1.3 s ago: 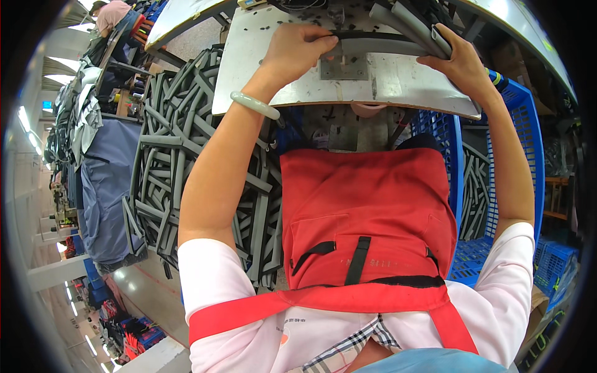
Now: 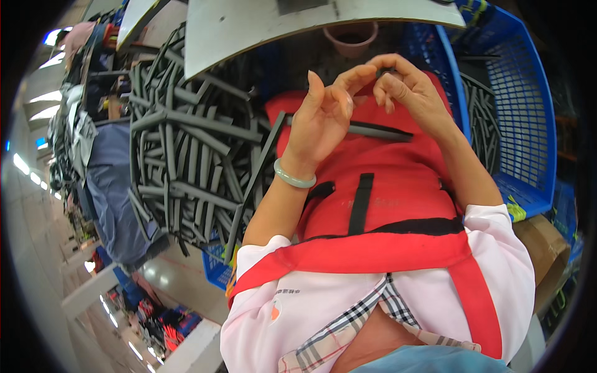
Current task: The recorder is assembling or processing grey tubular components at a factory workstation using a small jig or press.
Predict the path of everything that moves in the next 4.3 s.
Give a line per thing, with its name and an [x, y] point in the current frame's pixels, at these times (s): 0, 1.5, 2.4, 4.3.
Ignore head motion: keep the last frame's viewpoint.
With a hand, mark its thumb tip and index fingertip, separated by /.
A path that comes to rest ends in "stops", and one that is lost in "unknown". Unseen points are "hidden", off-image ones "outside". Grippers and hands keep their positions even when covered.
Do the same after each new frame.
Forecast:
long jointed grey tubular strip: [350, 128] [350, 128] [249, 176] [161, 273]
left hand: [307, 76]/[356, 112] [334, 91]/[373, 128] [280, 147]/[279, 143] [64, 261]/[69, 253]
right hand: [383, 83]/[367, 71] [358, 93]/[356, 114] [333, 118]/[324, 102] [349, 104]/[323, 93]

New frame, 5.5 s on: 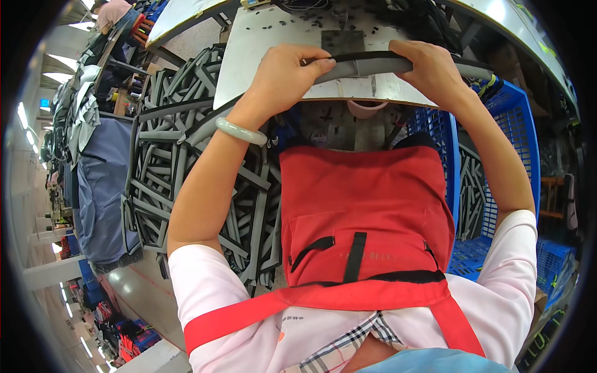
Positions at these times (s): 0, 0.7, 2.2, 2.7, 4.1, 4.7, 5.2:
long jointed grey tubular strip: [350, 65] [342, 42] [346, 46] [346, 33] [351, 100] [249, 76] [275, 130]
black scissors: hidden hidden hidden [455, 81] [395, 125] [421, 52] [434, 70]
short grey tube piece: hidden hidden [410, 45] [401, 29] hidden hidden hidden
left hand: [330, 66]/[324, 64] [322, 41]/[317, 42] [335, 44]/[330, 45] [327, 29]/[330, 30] [358, 83]/[359, 81] [333, 31]/[326, 27] [393, 113]/[392, 104]
right hand: [398, 70]/[390, 45] [387, 47]/[380, 22] [410, 56]/[408, 31] [407, 46]/[413, 31] [374, 142]/[385, 125] [426, 60]/[430, 48] [370, 120]/[367, 118]

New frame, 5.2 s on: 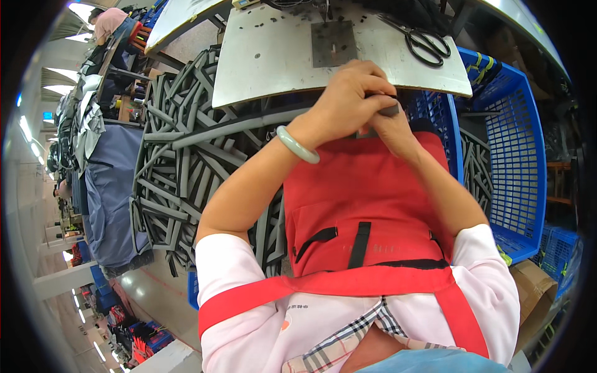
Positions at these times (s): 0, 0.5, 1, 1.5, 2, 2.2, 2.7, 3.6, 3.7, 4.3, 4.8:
long jointed grey tubular strip: [266, 119] [357, 123] [344, 60] [334, 34] [325, 22] [180, 119] [291, 98] [330, 31] [330, 25] [364, 65] [325, 83]
bundle of grey tube pieces: hidden hidden hidden hidden hidden [389, 8] [417, 87] [394, 23] [386, 15] [368, 98] [396, 58]
left hand: [382, 95]/[381, 86] [346, 134]/[337, 139] [333, 58]/[329, 56] [322, 32]/[319, 33] [315, 19]/[315, 21] [277, 15]/[277, 16] [339, 63]/[335, 69] [317, 26]/[314, 27] [315, 20]/[311, 26] [377, 47]/[371, 49] [317, 82]/[318, 96]
right hand: [361, 104]/[359, 103] [415, 114]/[426, 72] [379, 66]/[377, 44] [366, 39]/[363, 15] [360, 25]/[352, 4] [374, 22]/[379, 3] [335, 106]/[330, 87] [384, 36]/[381, 4] [378, 33]/[380, 1] [304, 121]/[295, 110] [394, 73]/[383, 36]

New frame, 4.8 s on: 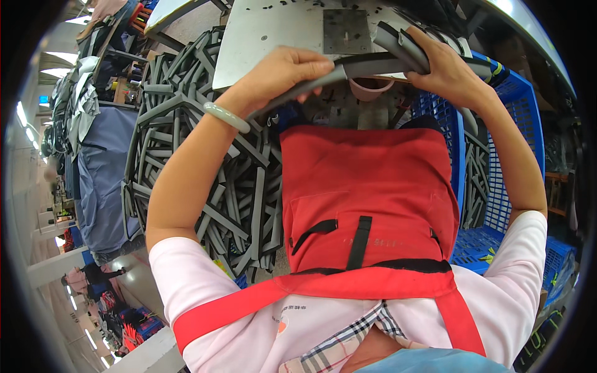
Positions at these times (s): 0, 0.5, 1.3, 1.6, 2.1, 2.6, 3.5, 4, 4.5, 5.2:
long jointed grey tubular strip: [340, 70] [350, 23] [301, 81] [308, 70] [360, 68] [357, 27] [262, 120] [302, 169] [381, 200] [369, 54]
bundle of grey tube pieces: [415, 53] [427, 27] [404, 84] [385, 89] [448, 60] [443, 40] [500, 69] hidden hidden hidden
left hand: [332, 68]/[331, 83] [335, 21]/[330, 23] [348, 47]/[342, 41] [346, 45]/[337, 54] [349, 68]/[344, 64] [345, 23]/[338, 24] [285, 40]/[289, 39] [437, 231]/[440, 222] [362, 196]/[363, 188] [360, 50]/[351, 43]
right hand: [412, 68]/[404, 30] [405, 37]/[411, 6] [354, 94]/[346, 76] [323, 98]/[313, 83] [435, 85]/[436, 32] [418, 41]/[414, 12] [497, 79]/[500, 54] [358, 198]/[342, 184] [405, 201]/[392, 187] [398, 68]/[393, 44]

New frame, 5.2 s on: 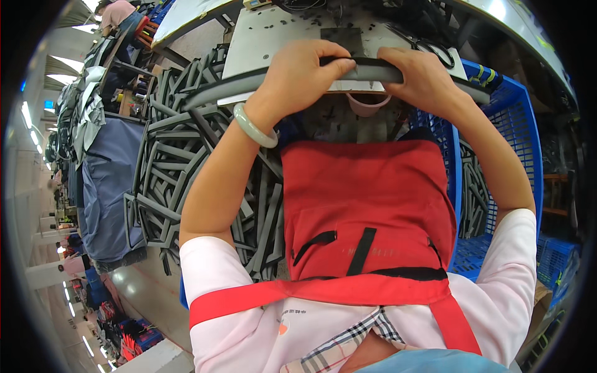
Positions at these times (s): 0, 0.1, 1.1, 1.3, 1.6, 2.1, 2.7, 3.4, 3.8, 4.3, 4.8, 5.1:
long jointed grey tubular strip: [359, 71] [355, 63] [289, 56] [347, 80] [333, 92] [341, 59] [334, 35] [313, 113] [339, 59] [343, 37] [267, 88] [367, 83]
bundle of grey tube pieces: hidden hidden [384, 31] [378, 91] [425, 70] [402, 50] [389, 27] [409, 82] [403, 45] [405, 30] [412, 30] [394, 108]
left hand: [350, 68]/[342, 61] [345, 59]/[338, 53] [311, 28]/[307, 25] [368, 64]/[358, 60] [350, 80]/[347, 83] [331, 55]/[326, 61] [319, 30]/[321, 31] [358, 74]/[352, 75] [328, 56]/[324, 55] [330, 35]/[327, 35] [308, 31]/[307, 29] [403, 56]/[397, 56]
right hand: [386, 82]/[381, 60] [384, 73]/[379, 51] [376, 49]/[370, 26] [323, 126]/[305, 111] [361, 94]/[362, 72] [390, 66]/[390, 30] [378, 44]/[385, 18] [354, 102]/[348, 89] [393, 62]/[392, 22] [395, 46]/[398, 14] [412, 48]/[409, 22] [319, 113]/[316, 105]

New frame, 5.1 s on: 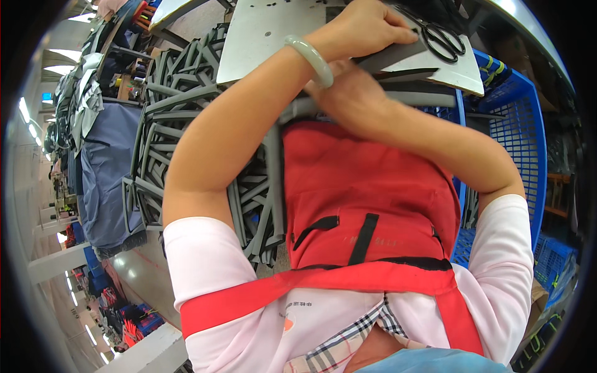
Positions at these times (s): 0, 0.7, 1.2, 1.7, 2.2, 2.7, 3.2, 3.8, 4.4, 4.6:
long jointed grey tubular strip: [373, 61] [345, 39] [344, 13] [353, 23] [336, 7] [289, 115] [296, 159] [299, 173] stops
bundle of grey tube pieces: [401, 89] [429, 30] [428, 20] [451, 41] [450, 45] [453, 68] hidden hidden hidden hidden
left hand: [412, 36]/[406, 35] [335, 34]/[332, 36] [333, 9]/[335, 10] [345, 16]/[345, 19] [327, 3]/[331, 6] [297, 38]/[308, 46] [292, 93]/[298, 136] [288, 111]/[303, 160] [289, 110]/[302, 156] [292, 110]/[307, 155]
right hand: [322, 91]/[318, 82] [416, 46]/[415, 1] [411, 27]/outside [433, 46]/[442, 16] [415, 28]/[418, 2] [407, 38]/[409, 8] [501, 128]/[509, 112] [328, 137]/[322, 138] [325, 142]/[321, 140] [328, 137]/[326, 137]

